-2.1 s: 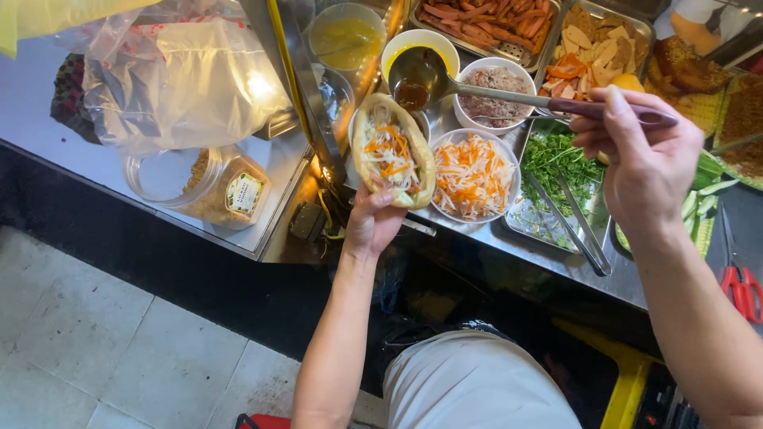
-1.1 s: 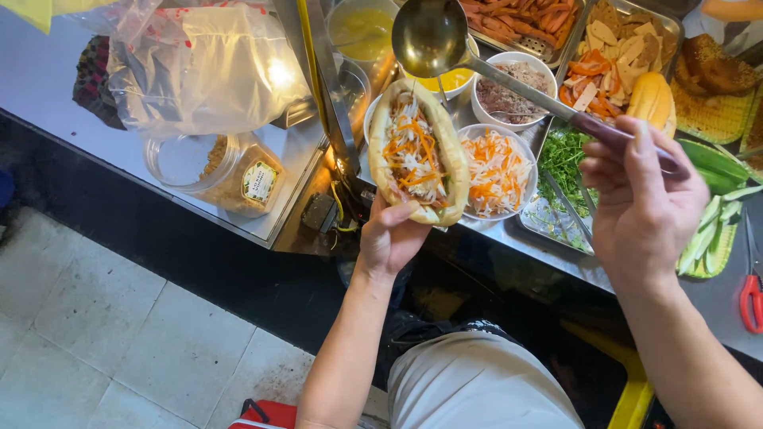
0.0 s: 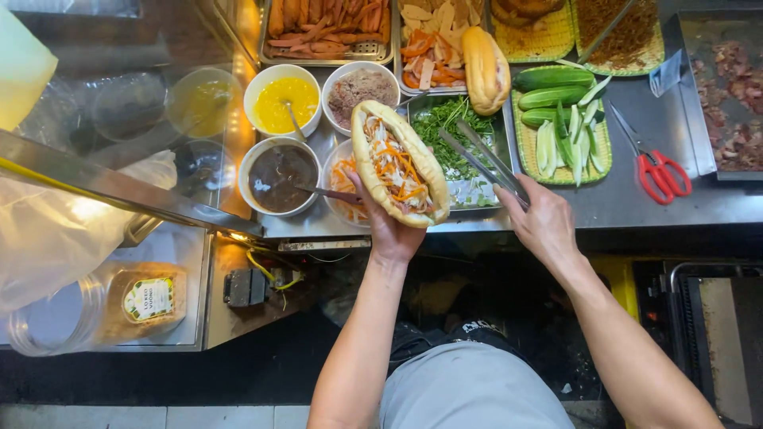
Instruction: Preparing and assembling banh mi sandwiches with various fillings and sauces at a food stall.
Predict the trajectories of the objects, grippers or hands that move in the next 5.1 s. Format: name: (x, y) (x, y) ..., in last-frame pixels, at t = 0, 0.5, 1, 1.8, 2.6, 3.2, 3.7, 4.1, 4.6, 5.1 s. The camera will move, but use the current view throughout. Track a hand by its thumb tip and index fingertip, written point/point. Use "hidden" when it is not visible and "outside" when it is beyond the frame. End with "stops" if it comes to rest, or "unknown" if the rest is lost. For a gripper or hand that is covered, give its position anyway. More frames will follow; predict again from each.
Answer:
banh mi with pickled carrot and daikon: (399, 164) (401, 157) (451, 169) outside (671, 358) (730, 321) hidden hidden hidden hidden
metal tongs: (486, 163) (460, 197) (497, 173) (503, 194) stops
steel sandwich press lid with black handle: (727, 346) (727, 346) (727, 346) (727, 346) outside outside outside outside stops
left hand: (350, 175)/(393, 139) (368, 162)/(395, 133) (430, 171)/(448, 146) outside (719, 305)/(734, 306) outside (709, 316)/(716, 312) outside/(754, 218) outside (486, 73)/(474, 72)
right hand: (498, 197)/(517, 181) (478, 231)/(485, 198) (497, 199)/(515, 182) outside (662, 373)/(662, 373) (738, 322)/(732, 325) (680, 324)/(672, 323) (724, 259)/(714, 252) (696, 160)/(676, 156) (688, 183)/(666, 177)

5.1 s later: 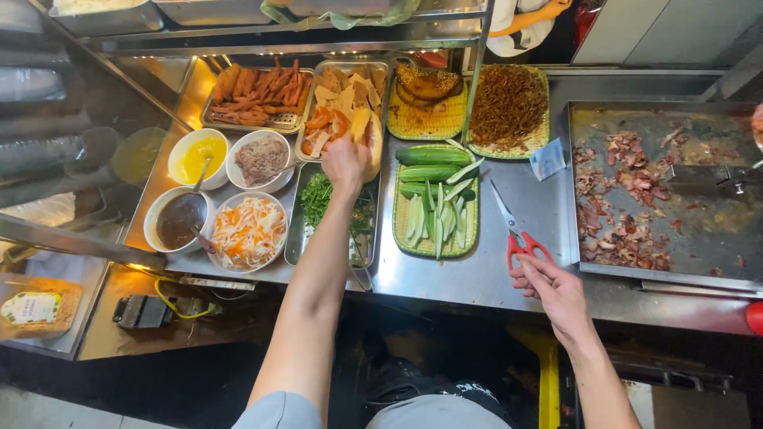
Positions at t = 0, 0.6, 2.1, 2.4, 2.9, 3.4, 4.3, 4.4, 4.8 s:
metal tongs: (359, 262) hidden (370, 197) (358, 191) (349, 235) (342, 207) (335, 230) (340, 246) (439, 219)
banh mi with herbs, cucumber and sliced meats: (367, 143) (337, 235) (304, 216) (301, 215) (301, 203) (305, 213) (301, 213) (304, 211) (327, 210)
left hand: (361, 145)/(354, 143) (310, 259)/(315, 242) (320, 241)/(278, 212) (320, 240)/(271, 210) (328, 234)/(263, 205) (334, 246)/(266, 213) (332, 246)/(263, 217) (330, 246)/(262, 216) (350, 244)/(287, 209)
right hand: (528, 268)/(518, 259) (351, 243)/(374, 199) (375, 217)/(383, 197) (362, 210)/(373, 190) (355, 259)/(362, 232) (347, 228)/(357, 204) (344, 256)/(348, 228) (347, 264)/(350, 237) (438, 241)/(451, 219)

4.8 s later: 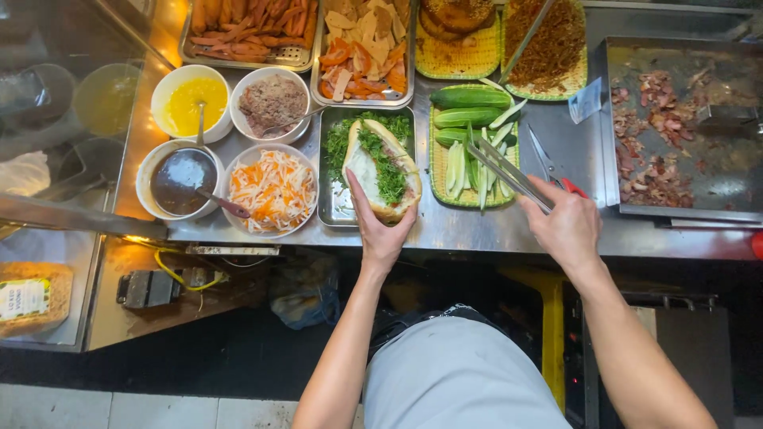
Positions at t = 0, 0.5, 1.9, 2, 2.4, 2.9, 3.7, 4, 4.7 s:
metal tongs: (510, 174) (491, 181) (405, 59) (413, 60) (409, 52) (408, 64) (394, 66) (386, 64) (410, 34)
banh mi with herbs, cucumber and sliced meats: (383, 169) (438, 164) (342, 119) (337, 115) (319, 85) (313, 80) (302, 88) (313, 80) (296, 76)
left hand: (415, 206)/(342, 171) (453, 210)/(403, 149) (382, 161)/(301, 120) (376, 157)/(295, 117) (355, 125)/(278, 81) (344, 118)/(275, 74) (335, 123)/(261, 85) (344, 114)/(274, 73) (331, 111)/(259, 77)
right hand: (517, 198)/(528, 174) (508, 209)/(517, 189) (415, 79)/(421, 56) (417, 75)/(417, 49) (423, 71)/(424, 50) (417, 84)/(424, 64) (401, 80)/(408, 66) (401, 86)/(404, 66) (421, 53)/(428, 33)

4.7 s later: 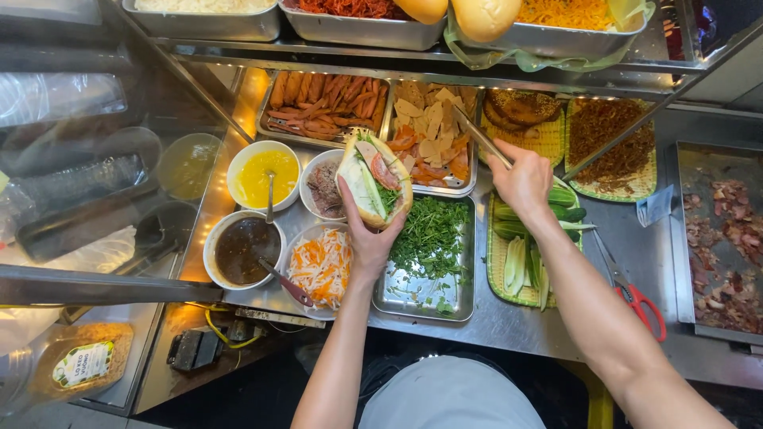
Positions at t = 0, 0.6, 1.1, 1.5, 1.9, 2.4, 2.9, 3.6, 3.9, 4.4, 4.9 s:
metal tongs: (483, 138) (426, 174) (376, 95) (375, 120) (368, 195) (563, 198) (577, 172) (515, 151) (545, 186) outside outside
banh mi with herbs, cucumber and sliced meats: (374, 179) (345, 182) (295, 190) (273, 177) (314, 184) (453, 209) (504, 212) (461, 208) (463, 197) (616, 242) (722, 279)
left hand: (404, 214)/(339, 176) (346, 217)/(312, 178) (291, 231)/(257, 194) (269, 216)/(239, 175) (307, 229)/(284, 172) (438, 251)/(417, 190) (499, 246)/(469, 197) (446, 244)/(428, 191) (451, 231)/(434, 181) (589, 272)/(581, 212) (703, 309)/(685, 248)
right hand: (493, 157)/(501, 139) (446, 200)/(446, 173) (381, 108)/(392, 96) (389, 139)/(392, 121) (383, 224)/(390, 190) (561, 225)/(579, 205) (590, 192)/(591, 176) (526, 173)/(531, 153) (557, 213)/(563, 191) outside outside

